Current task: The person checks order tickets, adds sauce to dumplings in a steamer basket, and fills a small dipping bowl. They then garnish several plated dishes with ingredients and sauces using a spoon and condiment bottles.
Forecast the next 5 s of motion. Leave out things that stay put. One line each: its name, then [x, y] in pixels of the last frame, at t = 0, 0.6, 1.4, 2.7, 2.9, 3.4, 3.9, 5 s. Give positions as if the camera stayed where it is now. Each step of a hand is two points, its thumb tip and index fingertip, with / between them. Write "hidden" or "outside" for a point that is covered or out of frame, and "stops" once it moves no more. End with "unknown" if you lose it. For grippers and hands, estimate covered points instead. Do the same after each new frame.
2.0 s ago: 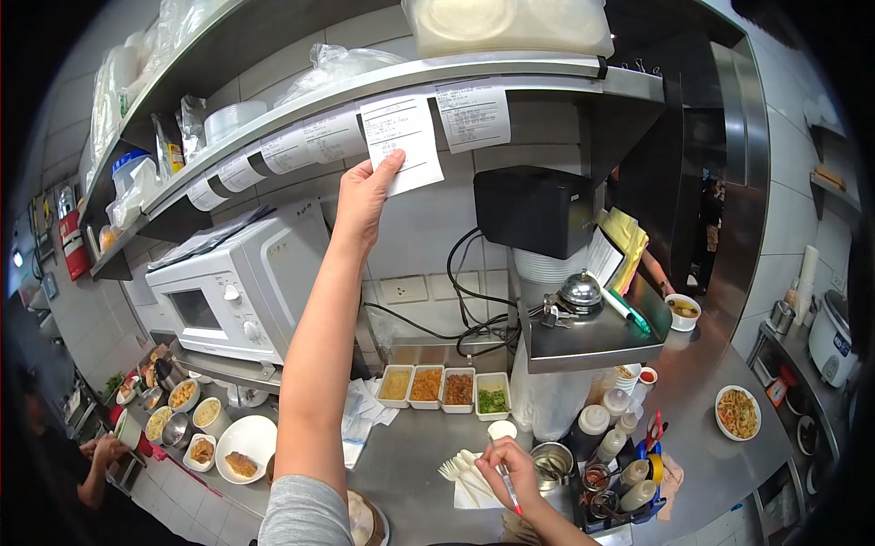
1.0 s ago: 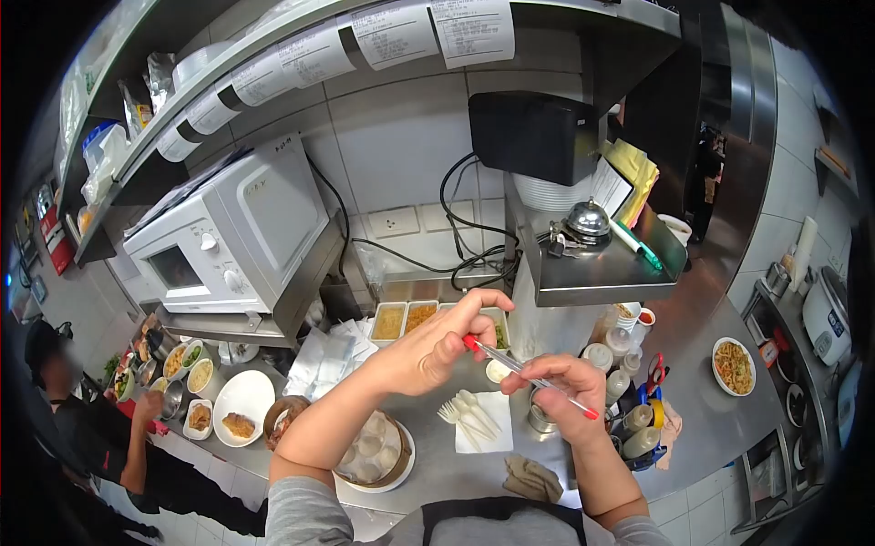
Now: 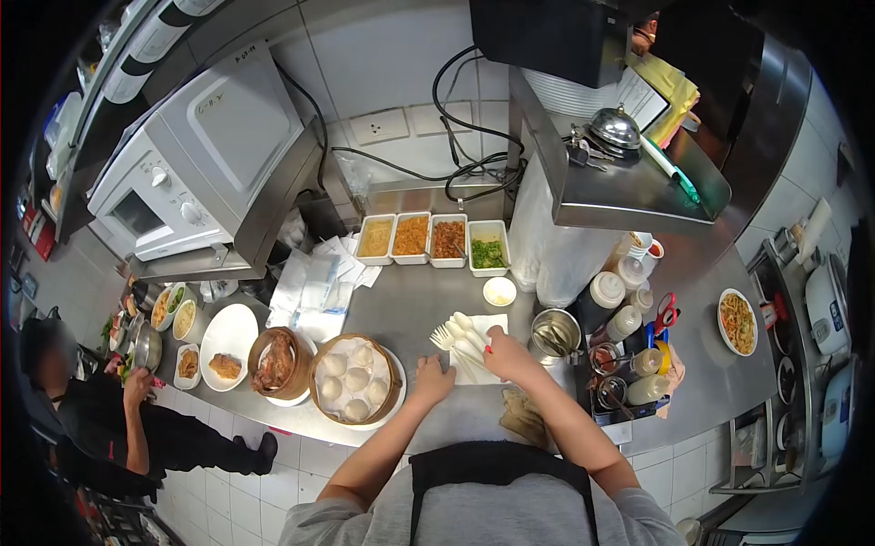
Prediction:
red-capped pen: [489, 349] [484, 308] [468, 317] stops
bunch of white plastic cutlery: [461, 339] [441, 320] [426, 293] [419, 295] stops
white paper napkin: [477, 352] [446, 322] [436, 282] stops
bamboo steamer of dumplings on a white plate: [355, 381] [355, 381] [355, 381] [358, 380] [358, 379] [373, 382] [438, 378] [466, 378]
left hand: [454, 366]/[438, 355] [451, 335]/[446, 339] [407, 298]/[407, 297] [346, 497]/[344, 491] [313, 431]/[309, 424] [324, 389]/[349, 371] [389, 376]/[418, 367] [421, 382]/[444, 367]
right hand: [492, 355]/[494, 341] [461, 298]/[458, 292] [445, 313]/[429, 292] [394, 349]/[390, 350] [395, 349]/[385, 348] [426, 374]/[421, 367] [553, 407]/[548, 398] [635, 340]/[655, 320]

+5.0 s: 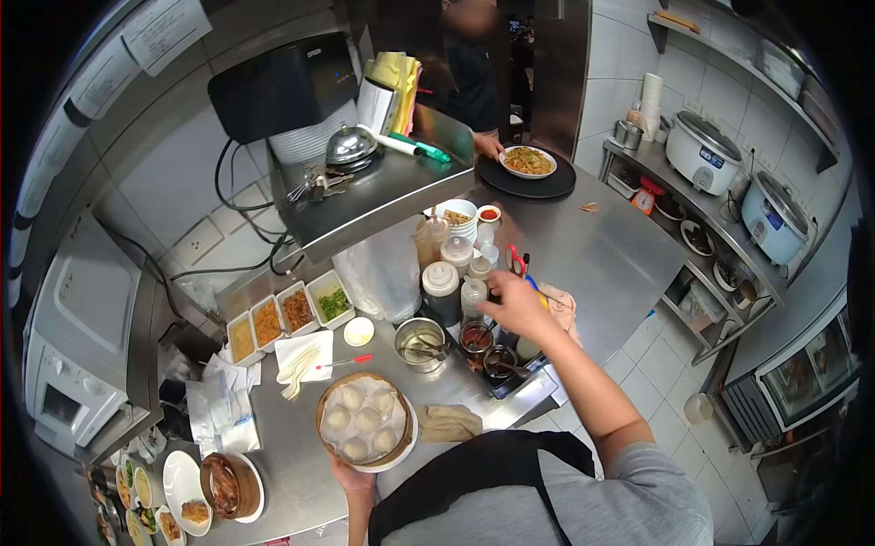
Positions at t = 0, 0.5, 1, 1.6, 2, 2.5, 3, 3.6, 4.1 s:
clear squeeze bottle of yellow oil: [474, 296] [478, 271] [428, 385] [400, 388] [413, 363] [429, 349] [381, 355] [436, 303] [479, 290]
right hand: [480, 309]/[492, 279] [462, 275]/[498, 233] [421, 406]/[390, 394] [380, 416]/[354, 410] [386, 389]/[366, 383] [404, 369]/[385, 362] [354, 384]/[339, 373] [438, 320]/[416, 293] [472, 311]/[474, 278]

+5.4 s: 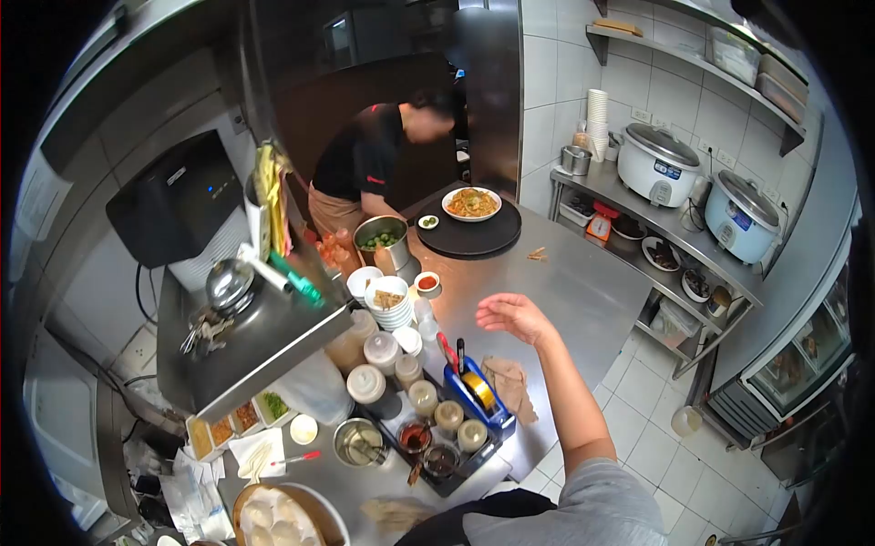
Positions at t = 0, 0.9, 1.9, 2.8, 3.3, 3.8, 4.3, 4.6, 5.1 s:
bamboo steamer of dumplings on a white plate: hidden hidden [280, 522] [282, 515] [283, 515] [273, 536] [267, 535] [274, 520] [511, 371]
wooden clothespin: [536, 253] [538, 251] [520, 333] stops
wooden clothespin: [388, 299] [388, 299] [388, 299] [403, 297] [368, 430] [322, 492] [311, 493] [328, 480] [598, 375]
right hand: [490, 303]/[480, 306] [532, 261]/[529, 255] [535, 323]/[534, 324] [390, 295]/[388, 294] [376, 414]/[356, 396] [322, 481]/[318, 474] outside/[304, 529] [340, 533]/[314, 508] [581, 433]/[566, 407]

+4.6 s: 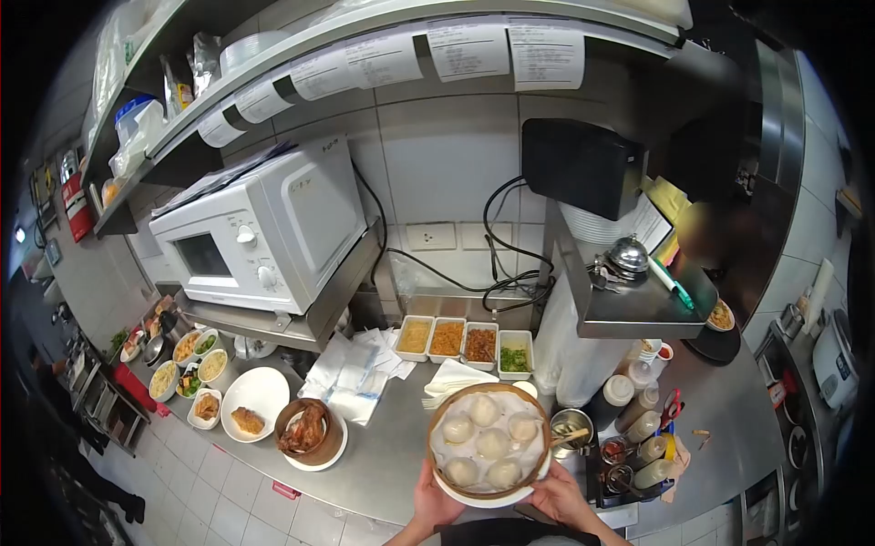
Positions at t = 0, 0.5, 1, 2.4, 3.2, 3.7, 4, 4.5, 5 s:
bamboo steamer of dumplings on a white plate: [489, 441] [721, 433] [742, 434] [728, 379] stops
wooden clothespin: [570, 437] [760, 464] [752, 472] hidden hidden hidden hidden hidden hidden
wooden clothespin: hidden hidden hidden outside outside outside outside outside [762, 518]
small white dipping bowl: hidden hidden hidden [641, 390] outside [765, 489] [765, 452] [772, 441] [781, 474]
left hand: [427, 457]/[459, 438] [478, 447]/[503, 438] [497, 457]/[506, 444] [552, 450]/[547, 441] outside [775, 484]/[774, 476] [774, 454]/[771, 447] [776, 448]/[774, 439] [784, 468]/[781, 468]
right hand: [536, 484]/[529, 453] [732, 496]/[734, 475] [734, 467]/[738, 458] [652, 390]/[655, 387] outside outside outside outside [766, 519]/[767, 516]

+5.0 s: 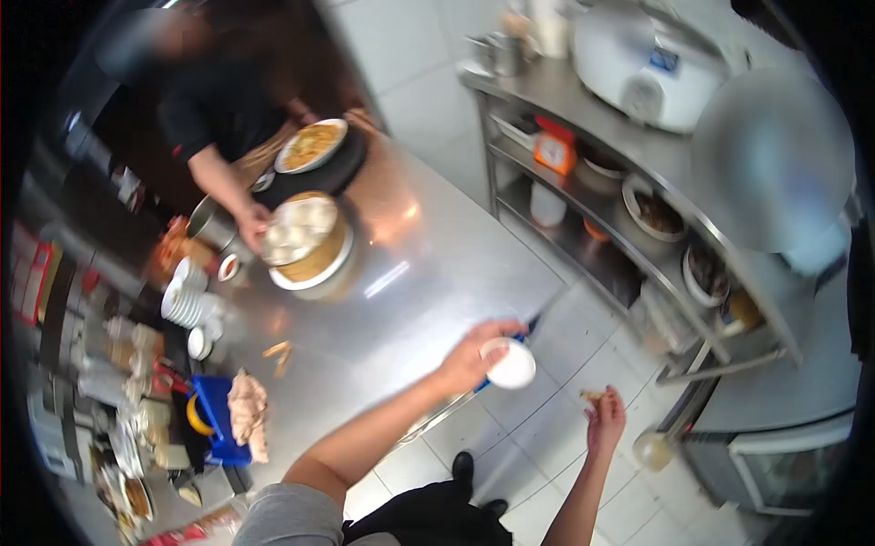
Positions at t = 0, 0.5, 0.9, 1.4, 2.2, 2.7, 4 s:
wooden clothespin: [592, 396] [292, 320] [264, 293] [267, 299] stops
small white dipping bowl: [507, 363] [337, 517] outside outside [150, 533] [126, 500] [125, 455]
left hand: [509, 347]/[522, 336] [322, 512]/[338, 509] outside outside [146, 538]/[142, 524] [123, 500]/[121, 490] [118, 448]/[119, 441]
right hand: [604, 397]/[611, 385] [293, 320]/[297, 312] [269, 315]/[266, 303] [176, 419]/[168, 413] [114, 439]/[115, 441] [118, 402]/[120, 399] [120, 458]/[121, 454]

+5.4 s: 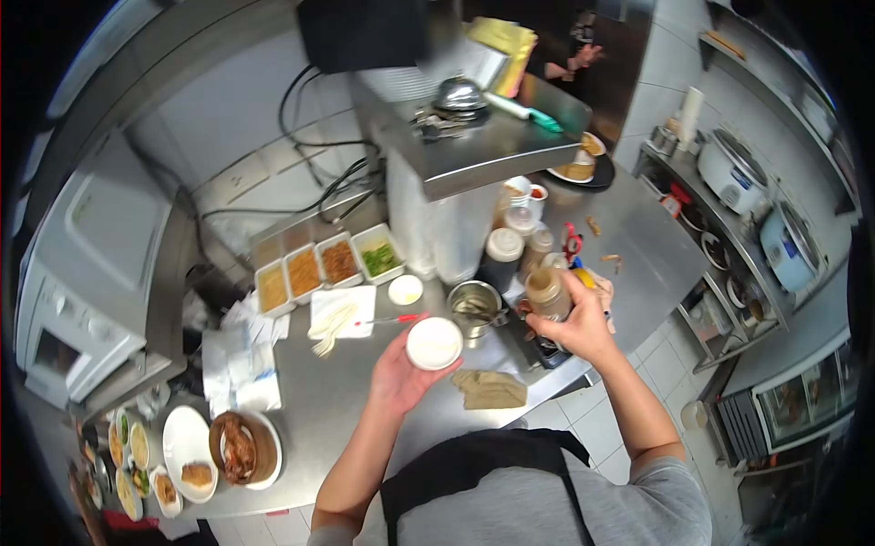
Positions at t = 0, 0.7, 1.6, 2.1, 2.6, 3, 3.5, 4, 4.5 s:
squeeze bottle of dark sauce: [547, 296] [504, 302] [507, 296] [513, 297] [511, 299] [496, 311] [496, 316] [512, 294] [520, 293]
small white dipping bowl: [433, 344] [403, 346] [426, 340] [432, 336] [429, 335] [427, 332] [430, 332] [432, 330] [439, 331]
left hand: [407, 330]/[430, 315] [375, 332]/[398, 318] [400, 326]/[422, 313] [404, 322]/[427, 309] [402, 318]/[424, 306] [397, 314]/[424, 302] [401, 315]/[426, 301] [405, 315]/[428, 299] [413, 316]/[436, 301]
right hand: [533, 318]/[540, 273] [470, 323]/[453, 309] [481, 315]/[466, 304] [491, 314]/[474, 304] [499, 327]/[471, 300] [493, 339]/[470, 303] [497, 335]/[472, 305] [509, 316]/[477, 291] [503, 303]/[484, 289]

